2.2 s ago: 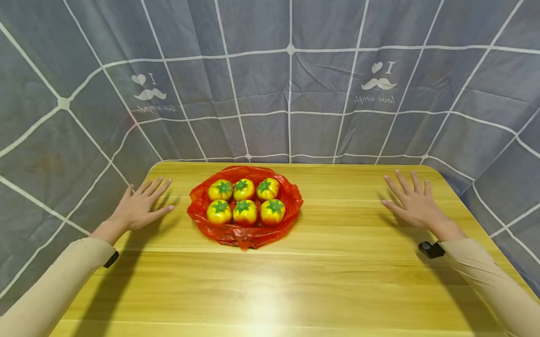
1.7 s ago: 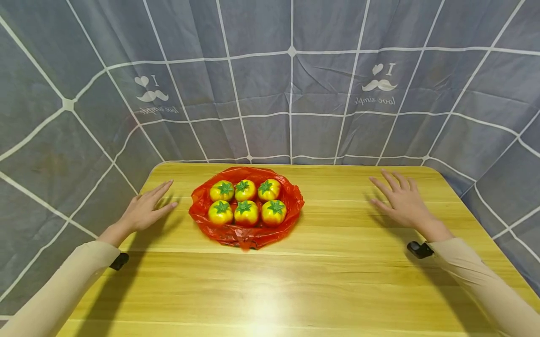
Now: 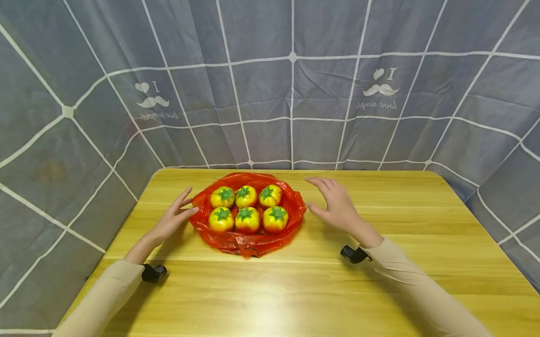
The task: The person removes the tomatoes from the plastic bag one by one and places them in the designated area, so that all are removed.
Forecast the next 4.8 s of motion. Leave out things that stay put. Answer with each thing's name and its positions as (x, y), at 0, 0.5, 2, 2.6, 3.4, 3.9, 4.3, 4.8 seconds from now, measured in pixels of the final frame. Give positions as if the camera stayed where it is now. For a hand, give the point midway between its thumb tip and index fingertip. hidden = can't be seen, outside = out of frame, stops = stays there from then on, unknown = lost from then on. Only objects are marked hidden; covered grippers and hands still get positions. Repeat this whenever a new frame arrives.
yellow-red tomato: (275, 219) (275, 219) (275, 219) (275, 219) (276, 218) (276, 219) (278, 216) (284, 211)
left hand: (189, 198) (198, 205) (199, 209) stops
right hand: (303, 191) (286, 197) (274, 210) (273, 217) (272, 220) (272, 219) (274, 218) (280, 212)

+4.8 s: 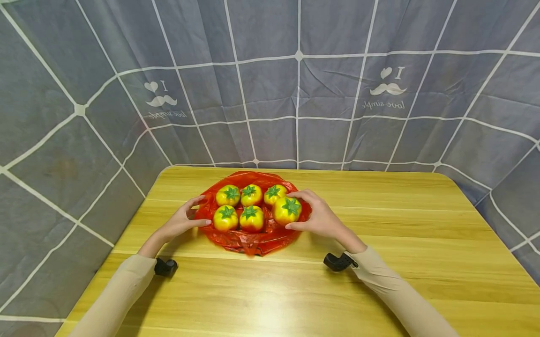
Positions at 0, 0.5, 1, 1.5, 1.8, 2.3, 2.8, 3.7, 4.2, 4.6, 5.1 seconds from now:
yellow-red tomato: (287, 211) (303, 199) (325, 191) (334, 193) (332, 194) (328, 194) stops
right hand: (283, 212) (300, 202) (324, 194) (332, 196) (329, 196) (325, 195) (325, 195) (328, 191) (327, 185) (315, 184) (296, 184)

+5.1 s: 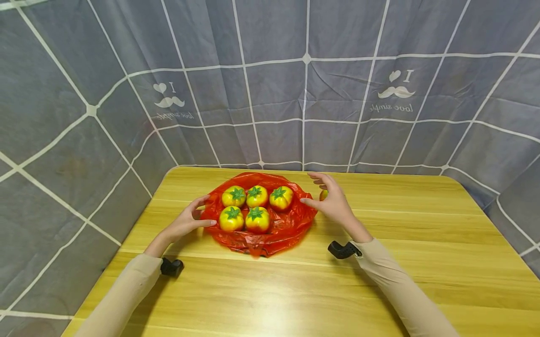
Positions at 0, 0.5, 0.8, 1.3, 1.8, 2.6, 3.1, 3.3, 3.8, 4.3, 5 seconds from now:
yellow-red tomato: (281, 198) (281, 198) (281, 198) (281, 198) (281, 198) (281, 198) (281, 197) (282, 198) (282, 197) (284, 196) (296, 195)
right hand: (302, 187) (288, 187) (282, 188) (277, 191) (278, 192) (277, 196) (276, 198) (276, 198) (277, 197) (280, 196) (291, 195)

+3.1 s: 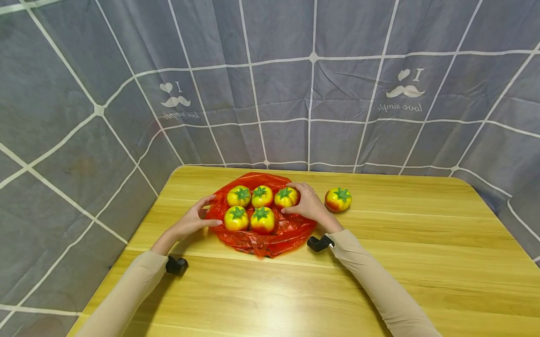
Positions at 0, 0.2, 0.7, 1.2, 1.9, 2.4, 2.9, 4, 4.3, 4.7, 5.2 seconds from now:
yellow-red tomato: (286, 198) (287, 198) (287, 197) (290, 197) (302, 195) (316, 194) (335, 193) (376, 206) (378, 207) (375, 205) (369, 205)
right hand: (282, 198) (282, 198) (282, 197) (285, 197) (297, 196) (311, 194) (330, 195) (372, 207) (374, 207) (370, 205) (366, 202)

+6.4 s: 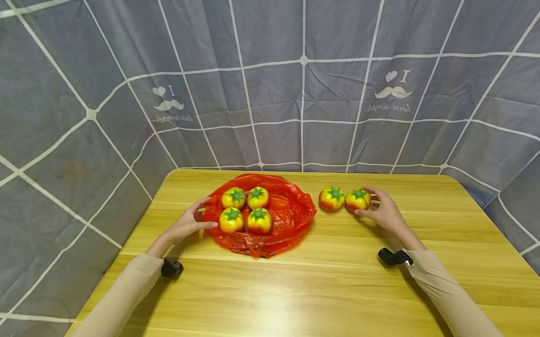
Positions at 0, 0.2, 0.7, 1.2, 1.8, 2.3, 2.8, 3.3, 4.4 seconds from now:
right hand: (358, 200) (359, 199) (365, 197) (359, 194) (341, 199) (322, 202) (301, 202) (283, 202) (257, 212)

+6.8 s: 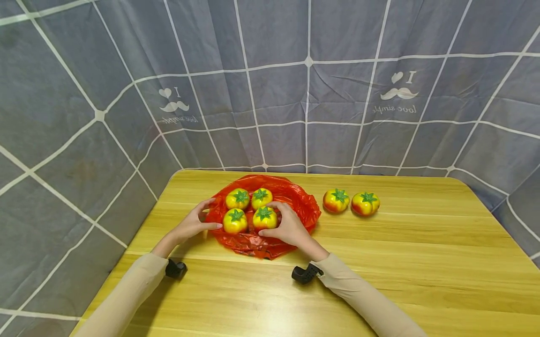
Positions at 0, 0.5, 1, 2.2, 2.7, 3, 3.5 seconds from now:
yellow-red tomato: (265, 219) (268, 216) (275, 214) (306, 211) (322, 213) (331, 215) (351, 218)
right hand: (260, 219) (263, 215) (269, 215) (301, 211) (317, 213) (327, 213) (348, 217)

